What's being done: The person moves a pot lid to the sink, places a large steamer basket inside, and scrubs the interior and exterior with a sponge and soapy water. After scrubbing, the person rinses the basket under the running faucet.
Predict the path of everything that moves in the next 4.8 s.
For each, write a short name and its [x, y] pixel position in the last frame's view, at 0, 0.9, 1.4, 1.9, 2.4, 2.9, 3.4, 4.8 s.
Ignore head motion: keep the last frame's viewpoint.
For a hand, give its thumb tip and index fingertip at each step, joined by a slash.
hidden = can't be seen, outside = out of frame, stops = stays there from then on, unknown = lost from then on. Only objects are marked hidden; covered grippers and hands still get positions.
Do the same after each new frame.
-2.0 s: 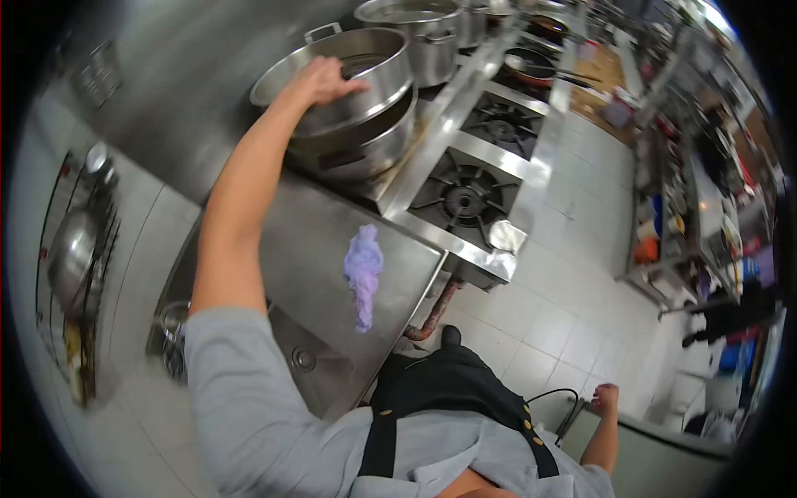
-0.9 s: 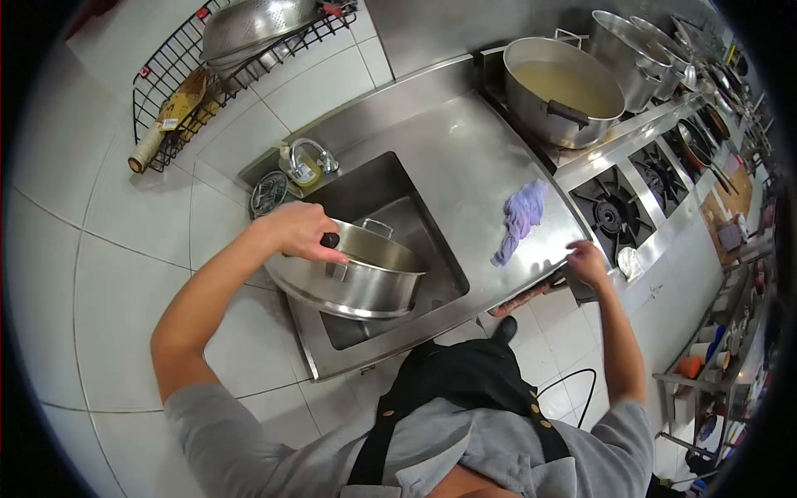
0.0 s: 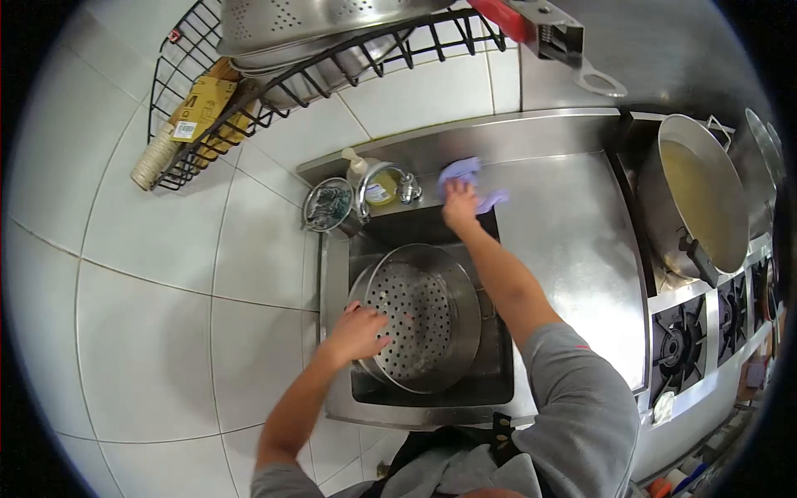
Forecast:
purple cloth: [466, 181] [434, 299] [493, 320] [541, 335] [578, 346] [592, 351] stops
gray-green sponge: [329, 207] [329, 207] [329, 207] [329, 207] [329, 207] [338, 197] [336, 202] [402, 231]
chrome faucet spout: [376, 173] [376, 173] [376, 173] [376, 173] [376, 173] [388, 184] [394, 184] [376, 176]
left hand: [394, 337]/[387, 321] [450, 302]/[443, 289] [437, 284]/[427, 287] [417, 282]/[413, 279] [331, 225]/[327, 220] [333, 211]/[324, 183] [325, 206]/[328, 183] [398, 225]/[402, 220]
right hand: [452, 203]/[451, 182] [447, 271]/[422, 290] [432, 293]/[420, 290] [400, 299]/[404, 294] [564, 323]/[572, 307] [385, 223]/[398, 190] [389, 228]/[396, 190] [397, 223]/[399, 224]

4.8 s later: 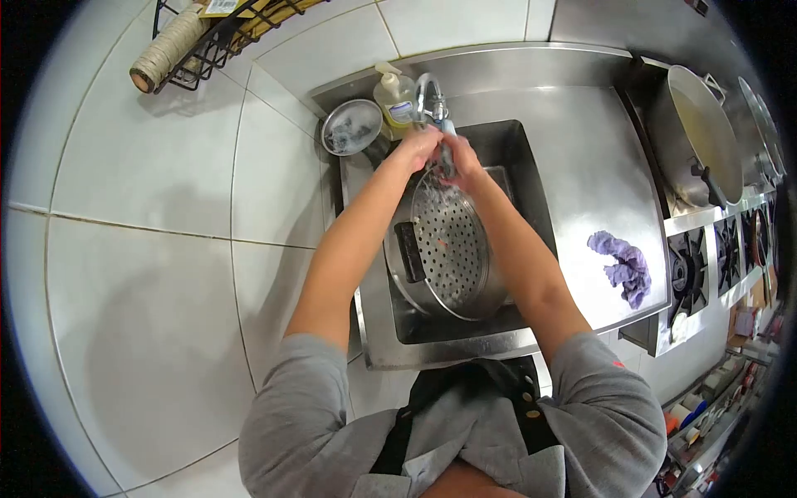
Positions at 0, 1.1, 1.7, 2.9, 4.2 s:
gray-green sponge: [445, 147] [467, 209] [473, 240] [488, 207] [466, 303]
left hand: [442, 139]/[445, 135] [409, 216]/[410, 212] [422, 135]/[423, 136] [419, 221]/[406, 201] [413, 216]/[410, 211]
right hand: [442, 136]/[438, 141] [455, 213]/[463, 202] [478, 253]/[480, 236] [487, 211]/[484, 204] [469, 289]/[470, 278]

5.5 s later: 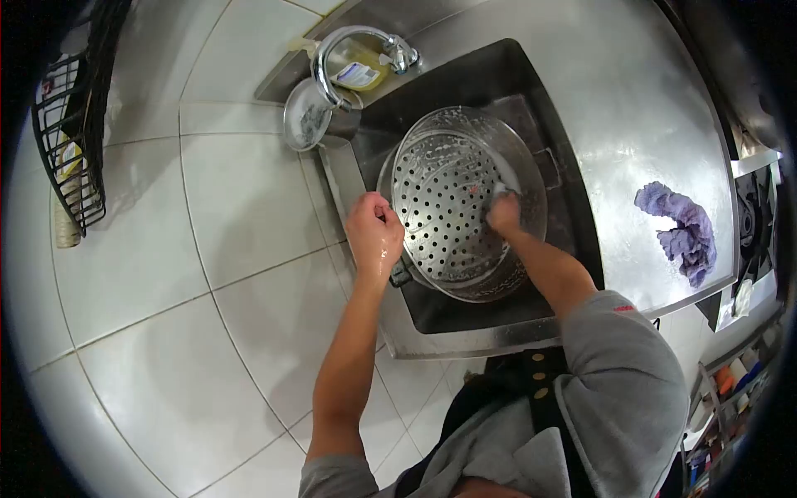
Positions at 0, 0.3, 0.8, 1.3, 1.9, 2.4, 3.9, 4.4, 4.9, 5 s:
gray-green sponge: [502, 190] [460, 150] [411, 242] [494, 193] [465, 178] [467, 139] [488, 140] [431, 128] [420, 141] [397, 164]
left hand: [385, 209]/[383, 204] [383, 204]/[382, 199] [384, 203]/[384, 199] [381, 203]/[380, 198] [380, 199]/[377, 197] [379, 199]/[375, 201] [378, 200]/[375, 203] [379, 200]/[377, 199] [383, 195]/[381, 190] [381, 194]/[379, 188]
right hand: [483, 216]/[485, 201] [440, 176]/[443, 156] [414, 230]/[402, 215] [482, 204]/[480, 197] [458, 200]/[450, 196] [479, 158]/[468, 142] [498, 163]/[487, 147] [436, 126]/[429, 132] [416, 144]/[425, 137] [391, 151]/[396, 150]

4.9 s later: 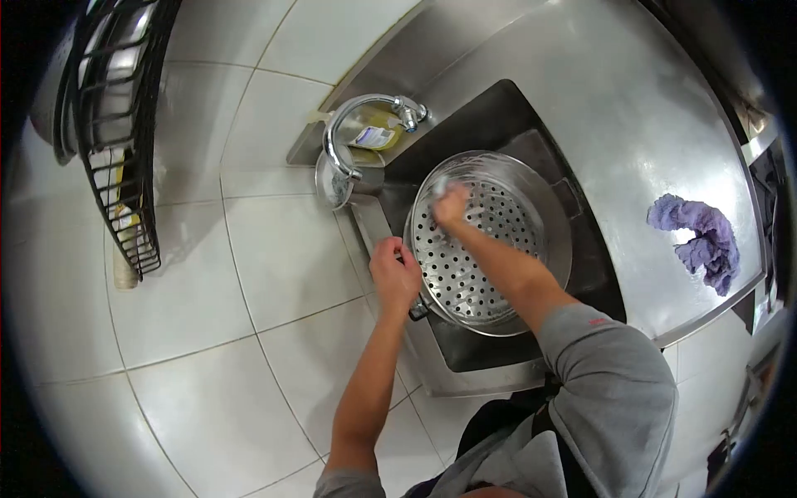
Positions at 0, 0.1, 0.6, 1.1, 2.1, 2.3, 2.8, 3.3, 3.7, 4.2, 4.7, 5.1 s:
gray-green sponge: [443, 190] [424, 214] [425, 181] [491, 154] [445, 180] [432, 186] [335, 189] [310, 162] hidden hidden hidden hidden
yellow and black sandpaper piece: hidden hidden hidden hidden hidden hidden hidden [285, 172] [324, 214] [495, 263] [514, 260] [528, 285]
left hand: [403, 248]/[401, 243] [401, 247]/[399, 242] [397, 254]/[394, 246] [398, 254]/[391, 242] [394, 253]/[386, 244] [369, 230]/[359, 220] [353, 171]/[348, 164] [275, 179]/[274, 171] [306, 224]/[301, 204] [486, 245]/[489, 237] [471, 258]/[499, 255] [510, 255]/[511, 248]
right hand: [440, 193]/[447, 186] [417, 203]/[422, 201] [416, 181]/[433, 182] [474, 168]/[480, 150] [441, 244]/[435, 253] [424, 197]/[428, 191] [337, 194]/[335, 172] [309, 171]/[309, 151] [340, 225]/[343, 199] [499, 268]/[507, 251] [520, 263]/[524, 249] [518, 287]/[520, 279]

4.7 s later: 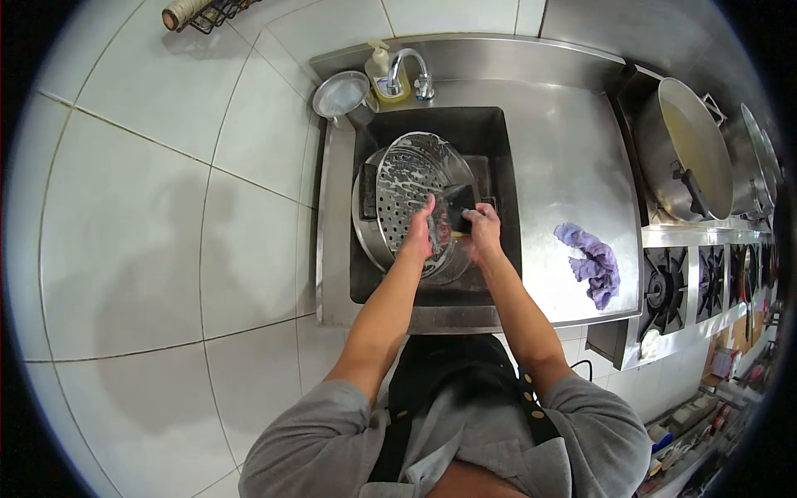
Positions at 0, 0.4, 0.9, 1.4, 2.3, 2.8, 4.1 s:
yellow and black sandpaper piece: [458, 209] [459, 234] [451, 227] [429, 194] hidden hidden hidden
left hand: [429, 193]/[445, 204] [452, 210]/[452, 208] [441, 203]/[454, 209] [394, 169]/[386, 154] [383, 168]/[381, 162] stops
right hand: [464, 211]/[469, 204] [460, 223]/[459, 222] [461, 221]/[461, 211] [424, 180]/[423, 176] [397, 197]/[399, 178] [408, 199]/[416, 182] [399, 169]/[399, 152]

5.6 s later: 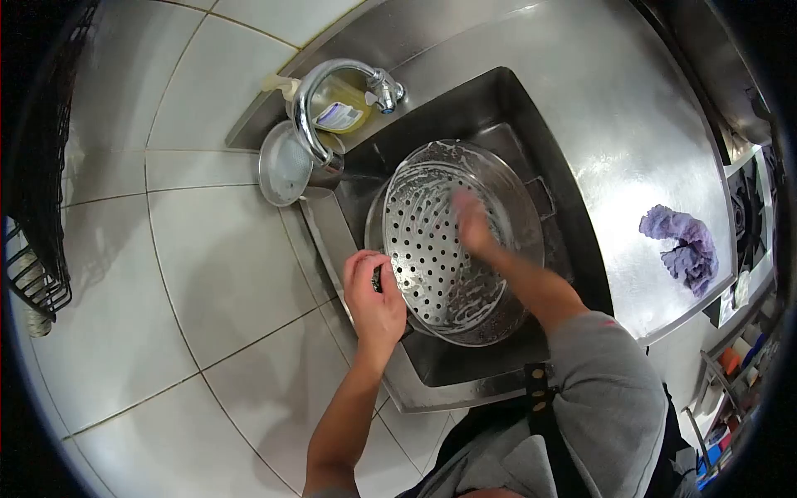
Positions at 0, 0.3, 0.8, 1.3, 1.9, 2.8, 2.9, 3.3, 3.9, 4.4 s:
steel steamer basket: [455, 243] [458, 242] [466, 237] [469, 236] [469, 236] [463, 238] [457, 242] [441, 257] [450, 251] [447, 248]
left hand: [387, 266]/[385, 261] [386, 266]/[386, 262] [387, 266]/[387, 261] [386, 263]/[388, 258] [388, 260]/[391, 254] [386, 263]/[385, 259] [385, 265]/[384, 261] [382, 267]/[382, 262] [386, 271]/[384, 267] [398, 283]/[391, 275]
right hand: [452, 230]/[441, 210] [462, 209]/[460, 187] [463, 208]/[469, 188] [466, 218]/[471, 198] [454, 218]/[456, 196] [422, 231]/[414, 210] [423, 245]/[412, 229] [440, 235]/[433, 234] [453, 294]/[440, 285] [433, 225]/[433, 201]

